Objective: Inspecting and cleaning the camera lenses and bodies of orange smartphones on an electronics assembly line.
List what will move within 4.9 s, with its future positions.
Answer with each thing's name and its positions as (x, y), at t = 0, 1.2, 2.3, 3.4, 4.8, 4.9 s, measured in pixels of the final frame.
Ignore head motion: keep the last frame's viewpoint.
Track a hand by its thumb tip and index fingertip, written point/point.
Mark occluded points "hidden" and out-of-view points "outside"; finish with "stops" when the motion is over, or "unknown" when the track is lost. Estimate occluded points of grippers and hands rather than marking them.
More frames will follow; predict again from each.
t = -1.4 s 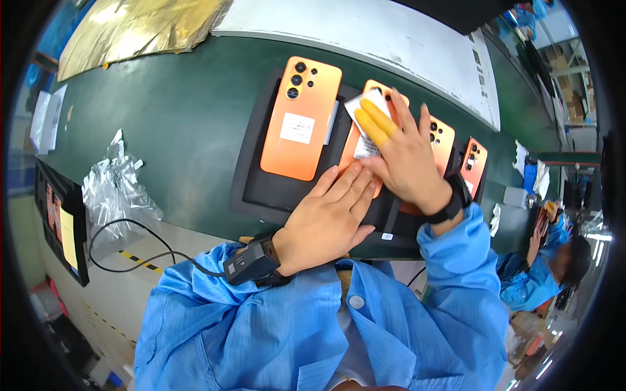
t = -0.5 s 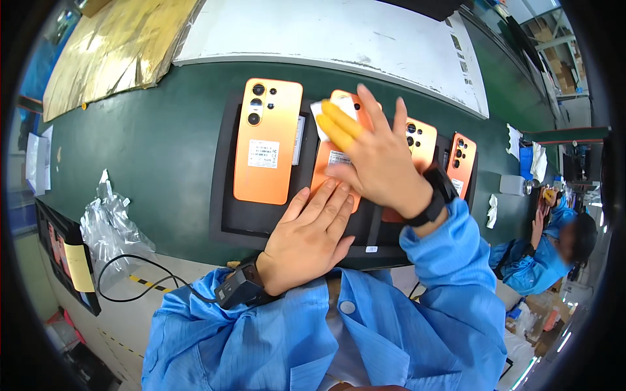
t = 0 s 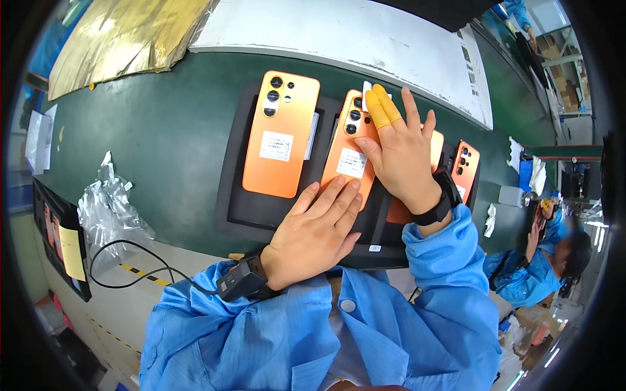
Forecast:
white cleaning wipe: (370, 96) (373, 126) (363, 124) (379, 126) (395, 220) (403, 218)
left hand: (354, 236)/(360, 199) (360, 232)/(364, 196) (359, 232)/(364, 196) (359, 233)/(365, 198) (244, 142)/(227, 115) (252, 148)/(237, 119)
right hand: (355, 145)/(370, 105) (380, 134)/(384, 129) (376, 133)/(376, 127) (385, 131)/(387, 127) (389, 224)/(392, 213) (397, 222)/(400, 212)

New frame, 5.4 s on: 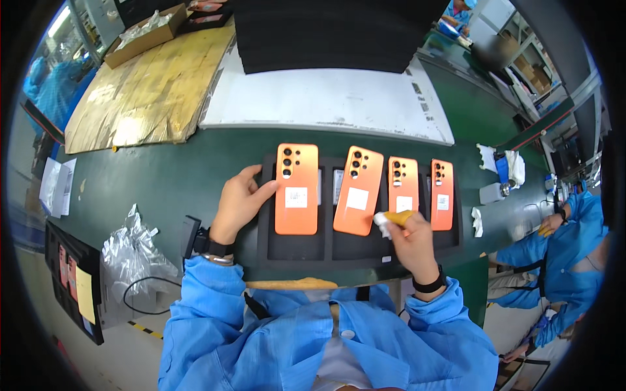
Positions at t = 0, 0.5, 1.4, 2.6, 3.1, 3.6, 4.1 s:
stack of black foam phone trays: (328, 37) (328, 37) (332, 17) (349, 38) (488, 162) (516, 305) (484, 333)
left hand: (272, 184)/(258, 167) (200, 32)/(211, 40) (198, 9)/(220, 11) (148, 34)/(170, 37) outside/(315, 20) (508, 170)/(503, 192) (502, 248)/(492, 262)
right hand: (390, 226)/(390, 216) (434, 72)/(434, 65) (430, 77)/(426, 69) (442, 85)/(427, 84) (531, 274)/(538, 256) (500, 374)/(505, 366) outside

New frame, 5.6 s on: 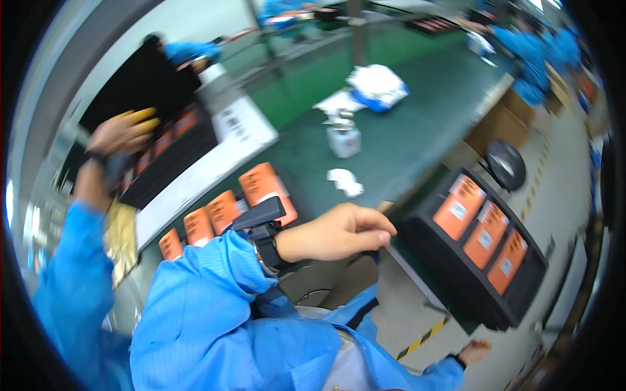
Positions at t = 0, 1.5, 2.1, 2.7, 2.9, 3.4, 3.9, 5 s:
white cleaning wipe: (216, 257) (216, 257) (216, 257) (216, 257) (216, 257) (216, 257) (216, 257) (209, 234)
stack of black foam phone trays: (474, 249) (474, 249) (474, 249) (474, 249) (468, 252) (471, 248) (426, 237) (426, 237)
left hand: (389, 239)/(396, 235) (264, 283)/(256, 258) (259, 282)/(250, 259) (394, 192)/(395, 201) (401, 194)/(406, 200) (412, 223)/(405, 219) (328, 295)/(334, 281) (234, 298)/(222, 269)
right hand: (479, 339)/(482, 336) (317, 214)/(321, 202) (310, 214)/(313, 202) (498, 339)/(493, 333) (501, 314)/(501, 310) (478, 332)/(473, 331) (403, 263)/(398, 274) (220, 236)/(210, 229)

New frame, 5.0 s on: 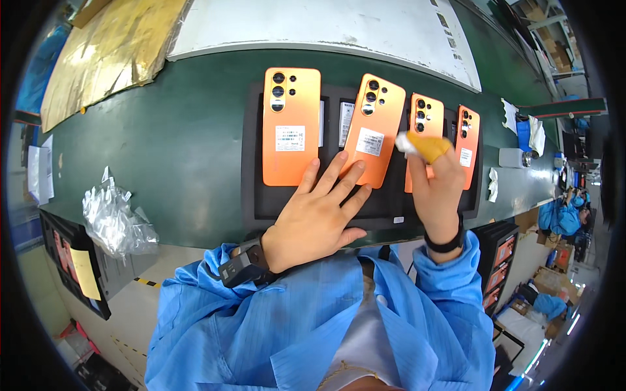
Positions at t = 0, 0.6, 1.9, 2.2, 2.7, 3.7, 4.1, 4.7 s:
white cleaning wipe: (405, 143) (362, 91) (369, 79) (382, 99) (381, 92) (272, 112) (273, 88) (281, 77)
left hand: (360, 234)/(367, 189) (362, 238)/(370, 193) (355, 243)/(360, 200) (357, 243)/(364, 201) (351, 242)/(360, 201) (337, 208)/(335, 181) (323, 196)/(317, 171) (328, 208)/(324, 171)
right hand: (408, 153)/(407, 136) (365, 128)/(371, 95) (354, 130)/(362, 92) (363, 152)/(378, 114) (382, 128)/(378, 103) (294, 125)/(284, 114) (282, 83)/(279, 77) (293, 94)/(291, 86)

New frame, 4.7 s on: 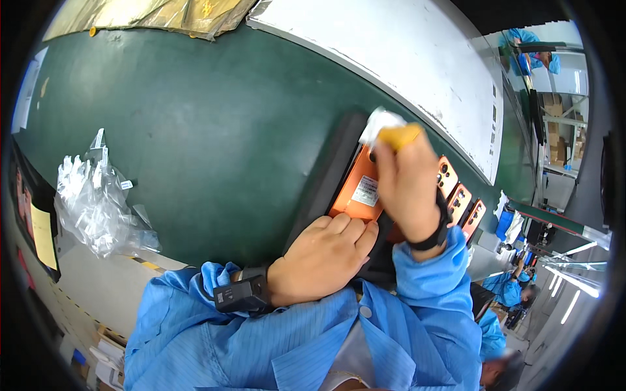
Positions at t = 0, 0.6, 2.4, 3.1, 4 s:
white cleaning wipe: (380, 127) (387, 145) (372, 169) (379, 166) (412, 229)
right hand: (377, 146)/(381, 138) (393, 168)/(409, 145) (378, 180)/(374, 166) (393, 173)/(392, 156) (420, 232)/(427, 223)

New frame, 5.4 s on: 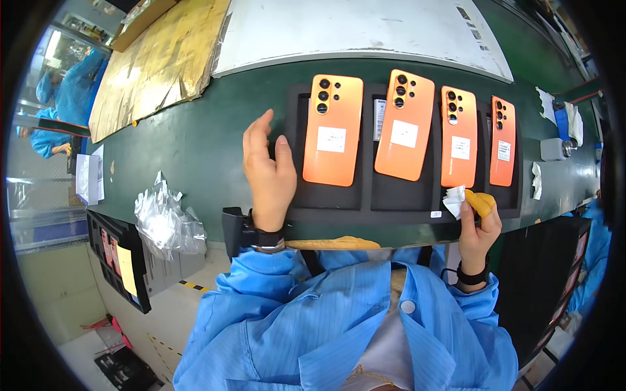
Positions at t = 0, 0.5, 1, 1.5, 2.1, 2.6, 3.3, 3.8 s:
white cleaning wipe: (455, 200) (514, 183) (517, 193) (525, 197) (518, 194) (509, 190) (519, 185) (519, 179)
black foam tray with four orange phones: (432, 154) (425, 152) (425, 156) (433, 160) (430, 153) (422, 148) (422, 145) (424, 142)
left hand: (280, 139)/(266, 112) (307, 180)/(287, 130) (323, 186)/(294, 140) (324, 191)/(299, 151) (286, 180)/(281, 158) (267, 174)/(265, 156) (268, 163)/(266, 146) (277, 154)/(277, 138)
right hand: (466, 202)/(468, 193) (521, 189)/(525, 181) (523, 201)/(526, 192) (530, 201)/(532, 196) (524, 199)/(526, 190) (516, 194)/(520, 187) (525, 191)/(529, 185) (517, 190)/(528, 184)

